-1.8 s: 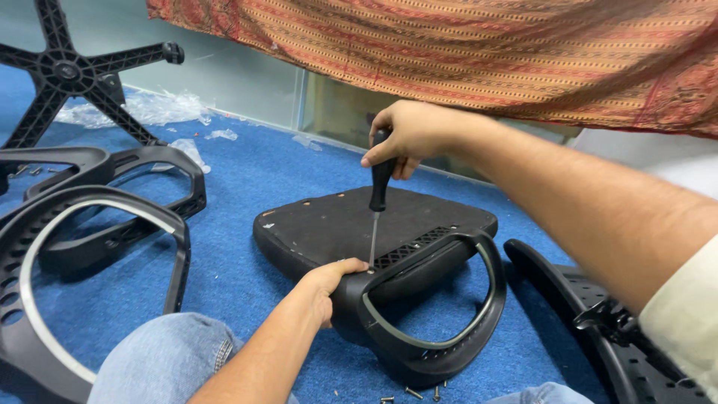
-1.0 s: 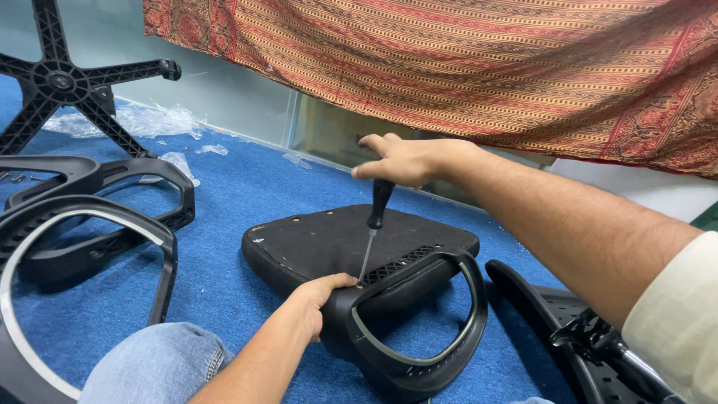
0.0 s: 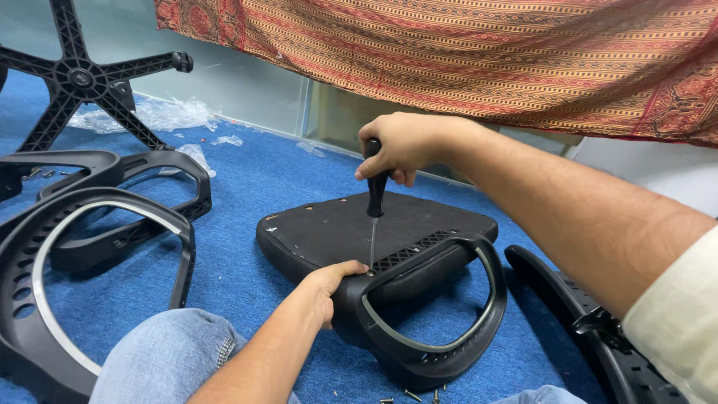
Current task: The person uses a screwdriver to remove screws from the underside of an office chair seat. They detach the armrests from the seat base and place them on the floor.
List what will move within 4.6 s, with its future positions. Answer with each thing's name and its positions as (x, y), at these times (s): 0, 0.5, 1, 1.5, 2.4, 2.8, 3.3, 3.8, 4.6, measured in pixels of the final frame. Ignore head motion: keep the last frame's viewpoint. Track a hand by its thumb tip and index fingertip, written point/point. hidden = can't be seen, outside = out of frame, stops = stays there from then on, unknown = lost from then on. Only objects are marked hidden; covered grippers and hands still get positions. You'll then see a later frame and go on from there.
black-handled screwdriver: (376, 202) (386, 201) (392, 202) (386, 203) (381, 202) (357, 206) (377, 203) (383, 205) (386, 206)
right hand: (362, 177)/(379, 167) (372, 166)/(393, 160) (381, 164)/(403, 169) (373, 171)/(390, 172) (384, 194)/(387, 177) (333, 184)/(330, 171) (353, 167)/(395, 165) (361, 162)/(377, 145) (359, 167)/(401, 166)

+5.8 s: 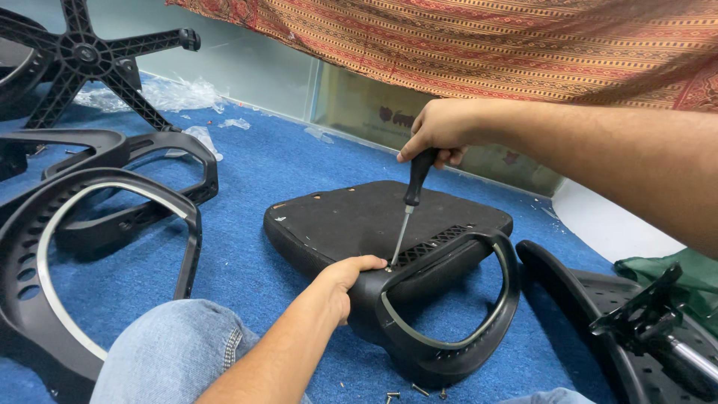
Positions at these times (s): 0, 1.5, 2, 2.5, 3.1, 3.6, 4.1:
black-handled screwdriver: (413, 193) (408, 199) (413, 198) (418, 197) (419, 198) (413, 198) (400, 201)
right hand: (400, 160)/(424, 161) (405, 176)/(412, 170) (402, 171)/(429, 169) (410, 169)/(446, 166) (409, 167)/(444, 167) (412, 176)/(425, 172) (405, 188)/(389, 181)

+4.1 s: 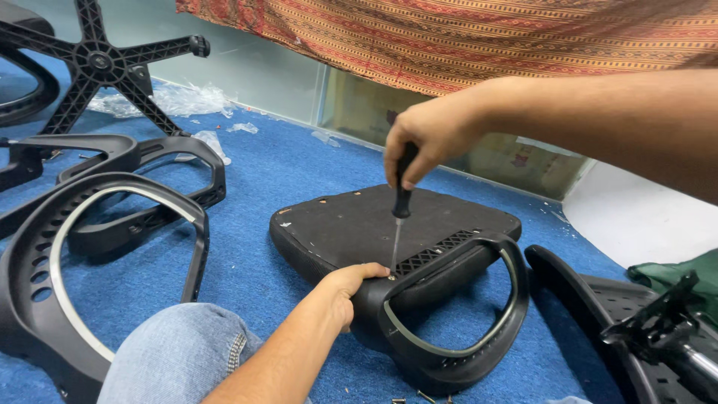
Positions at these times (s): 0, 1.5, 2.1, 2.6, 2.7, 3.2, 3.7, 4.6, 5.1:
black-handled screwdriver: (402, 205) (400, 200) (394, 208) (399, 203) (401, 203) (404, 204) (395, 203) (405, 202) (420, 207)
right hand: (407, 193)/(391, 185) (382, 163)/(399, 161) (407, 197)/(395, 186) (393, 180)/(390, 157) (389, 176)/(411, 171) (417, 195)/(393, 184) (373, 165)/(416, 165) (426, 185)/(401, 178) (398, 167)/(431, 178)

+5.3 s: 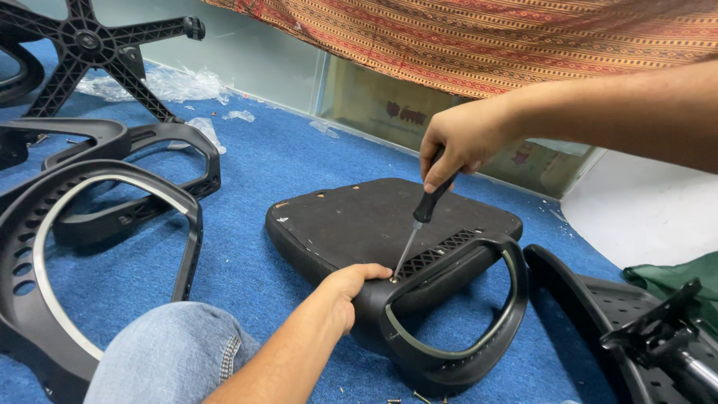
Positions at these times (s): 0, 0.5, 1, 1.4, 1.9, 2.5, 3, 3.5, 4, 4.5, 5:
black-handled screwdriver: (425, 209) (412, 209) (424, 208) (408, 210) (427, 209) (417, 208) (414, 210) (415, 208) (413, 213) (428, 209) (419, 210)
right hand: (426, 192)/(438, 188) (394, 169)/(385, 157) (417, 190)/(454, 180) (432, 207)/(396, 200) (413, 174)/(453, 178) (409, 175)/(409, 164) (419, 198)/(410, 185) (397, 167)/(419, 171) (419, 202)/(406, 191) (416, 169)/(448, 186) (443, 208)/(417, 202)

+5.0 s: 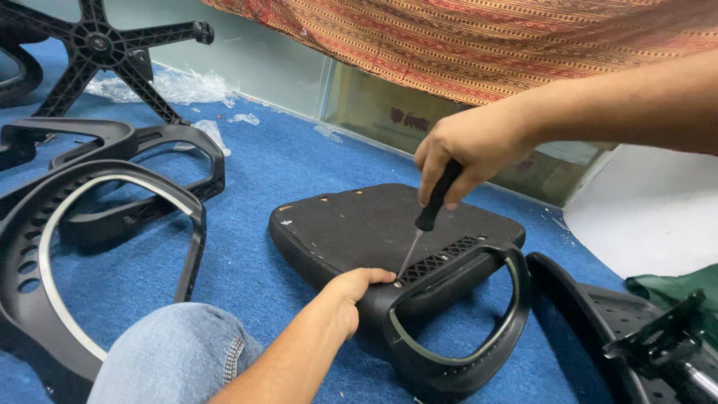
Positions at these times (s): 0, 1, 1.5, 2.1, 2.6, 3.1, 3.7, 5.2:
black-handled screwdriver: (427, 215) (412, 217) (432, 215) (427, 212) (413, 213) (424, 212) (423, 213) (430, 214)
right hand: (451, 214)/(425, 207) (429, 212)/(410, 206) (413, 181)/(467, 184) (417, 189)/(412, 168) (420, 203)/(417, 191) (410, 170)/(435, 179) (430, 206)/(412, 198) (428, 186)/(415, 165)

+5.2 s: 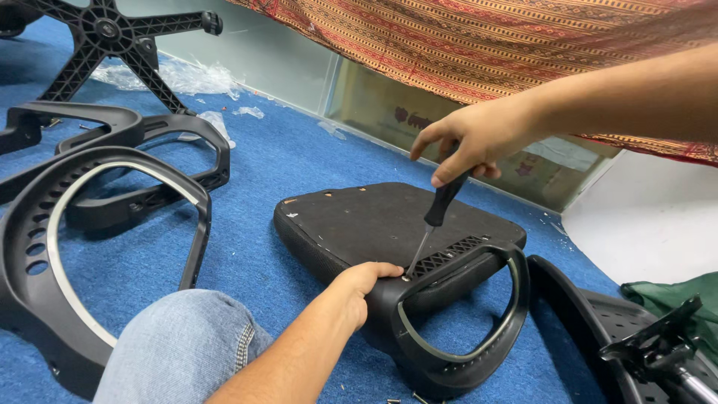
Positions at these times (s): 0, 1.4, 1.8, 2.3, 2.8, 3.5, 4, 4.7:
right hand: (436, 184)/(422, 164) (435, 190)/(421, 176) (419, 175)/(456, 173) (454, 191)/(444, 181) (449, 205)/(445, 192) (431, 182)/(465, 182) (449, 215)/(415, 202) (451, 203)/(422, 194)

